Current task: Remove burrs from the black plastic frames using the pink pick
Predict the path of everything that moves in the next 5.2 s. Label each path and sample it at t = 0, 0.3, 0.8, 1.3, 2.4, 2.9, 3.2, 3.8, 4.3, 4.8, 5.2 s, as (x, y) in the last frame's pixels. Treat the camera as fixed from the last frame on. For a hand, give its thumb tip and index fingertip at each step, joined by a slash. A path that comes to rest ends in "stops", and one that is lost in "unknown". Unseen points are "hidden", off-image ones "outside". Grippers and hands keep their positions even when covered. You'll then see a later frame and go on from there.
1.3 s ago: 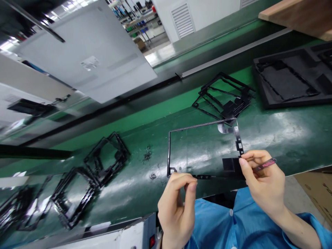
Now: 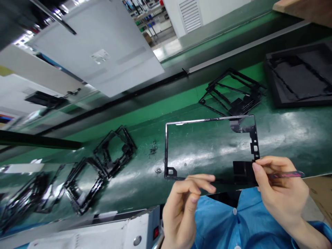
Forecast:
black plastic frame: (212, 151) (214, 153) (217, 155) (219, 156) (220, 155) (221, 154) (219, 154) (226, 151) (223, 149) (225, 146) (230, 145)
pink pick: (286, 175) (285, 178) (292, 182) (295, 184) (276, 176) (278, 178) (276, 177) (281, 195) (282, 176) (279, 175) (283, 177)
left hand: (193, 192)/(200, 196) (194, 185)/(201, 190) (209, 184)/(217, 182) (218, 188)/(223, 194) (214, 187)/(224, 188) (216, 187)/(221, 185) (214, 186)/(221, 189) (209, 186)/(213, 192) (162, 176)/(169, 189) (212, 177)/(218, 174) (163, 164)/(165, 161)
right hand: (253, 165)/(258, 164) (253, 167)/(257, 166) (255, 172)/(260, 170) (256, 173)/(260, 170) (255, 171)/(250, 155) (255, 172)/(245, 162) (253, 171)/(244, 160) (255, 177)/(247, 166) (260, 166)/(251, 157) (258, 165)/(251, 157) (261, 166)/(254, 158)

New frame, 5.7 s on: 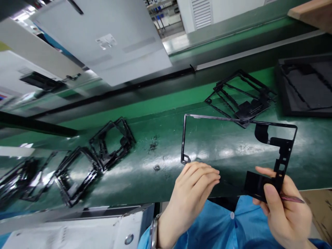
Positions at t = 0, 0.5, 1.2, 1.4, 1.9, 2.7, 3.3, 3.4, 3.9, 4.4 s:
black plastic frame: (236, 152) (234, 154) (235, 157) (234, 157) (236, 157) (234, 156) (244, 159) (244, 159) (243, 158) (239, 159)
pink pick: (292, 199) (295, 198) (300, 200) (301, 200) (307, 206) (305, 203) (314, 220) (315, 223) (314, 216) (307, 204)
left hand: (216, 179)/(222, 179) (212, 178)/(220, 185) (212, 184)/(218, 189) (215, 187)/(220, 188) (219, 191)/(223, 194) (207, 187)/(216, 197) (215, 190)/(217, 197) (215, 191)/(217, 199) (215, 192)/(218, 200) (216, 190)/(221, 200)

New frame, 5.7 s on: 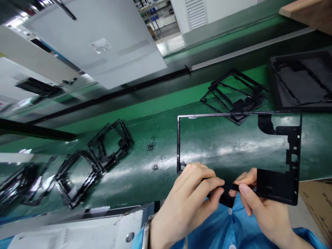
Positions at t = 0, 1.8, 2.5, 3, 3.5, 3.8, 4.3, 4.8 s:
black plastic frame: (238, 152) (243, 153) (236, 153) (214, 161) (211, 158) stops
pink pick: hidden hidden hidden hidden hidden (199, 157) (201, 151) (205, 155)
left hand: (216, 185)/(222, 184) (186, 194)/(194, 207) (161, 165)/(162, 163) (181, 139)/(186, 152) (199, 173)/(189, 154) (199, 173)/(192, 152) unknown
right hand: (239, 183)/(238, 189) (237, 186)/(234, 183) (236, 180)/(236, 177) unknown

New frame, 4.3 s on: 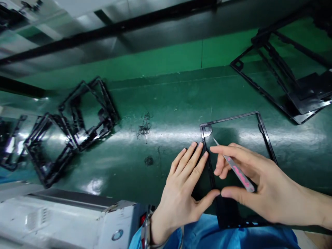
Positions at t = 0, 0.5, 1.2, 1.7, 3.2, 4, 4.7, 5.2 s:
pink pick: (234, 167) (238, 172) (240, 183) (240, 183) (239, 184) stops
right hand: (225, 181)/(211, 154) (221, 173)/(216, 180) (221, 176)/(215, 184) (220, 177)/(215, 185) (222, 178)/(217, 187) (223, 177)/(220, 191) stops

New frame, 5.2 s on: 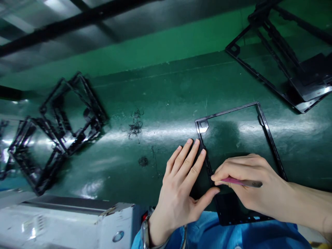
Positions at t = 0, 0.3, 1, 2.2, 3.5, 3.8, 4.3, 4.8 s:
pink pick: (238, 181) (239, 181) (242, 176) (198, 140) (197, 144) stops
left hand: (215, 184)/(207, 151) (215, 184)/(207, 151) (215, 185)/(206, 152) (195, 182)/(200, 188) (194, 181)/(200, 183) (202, 176)/(206, 178) (203, 177)/(207, 187) (203, 179)/(206, 181)
right hand: (223, 173)/(219, 189) (223, 173)/(218, 187) (223, 171)/(222, 185) (188, 142)/(189, 149) stops

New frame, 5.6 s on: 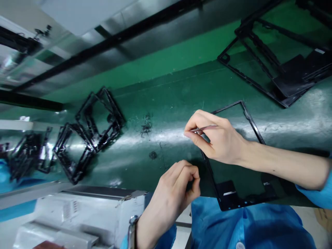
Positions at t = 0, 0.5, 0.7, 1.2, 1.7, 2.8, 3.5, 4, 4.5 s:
pink pick: (203, 129) (205, 144) stops
left hand: (193, 174)/(197, 182) (200, 169)/(202, 170) (202, 168)/(204, 171) (201, 164)/(203, 173) (203, 166)/(204, 173) (198, 167)/(201, 172) (195, 171)/(207, 171) (196, 173)/(204, 182) (203, 165)/(205, 170)
right hand: (189, 130)/(190, 139) (191, 148)/(195, 154) (193, 149)/(195, 156) (192, 146)/(195, 154) stops

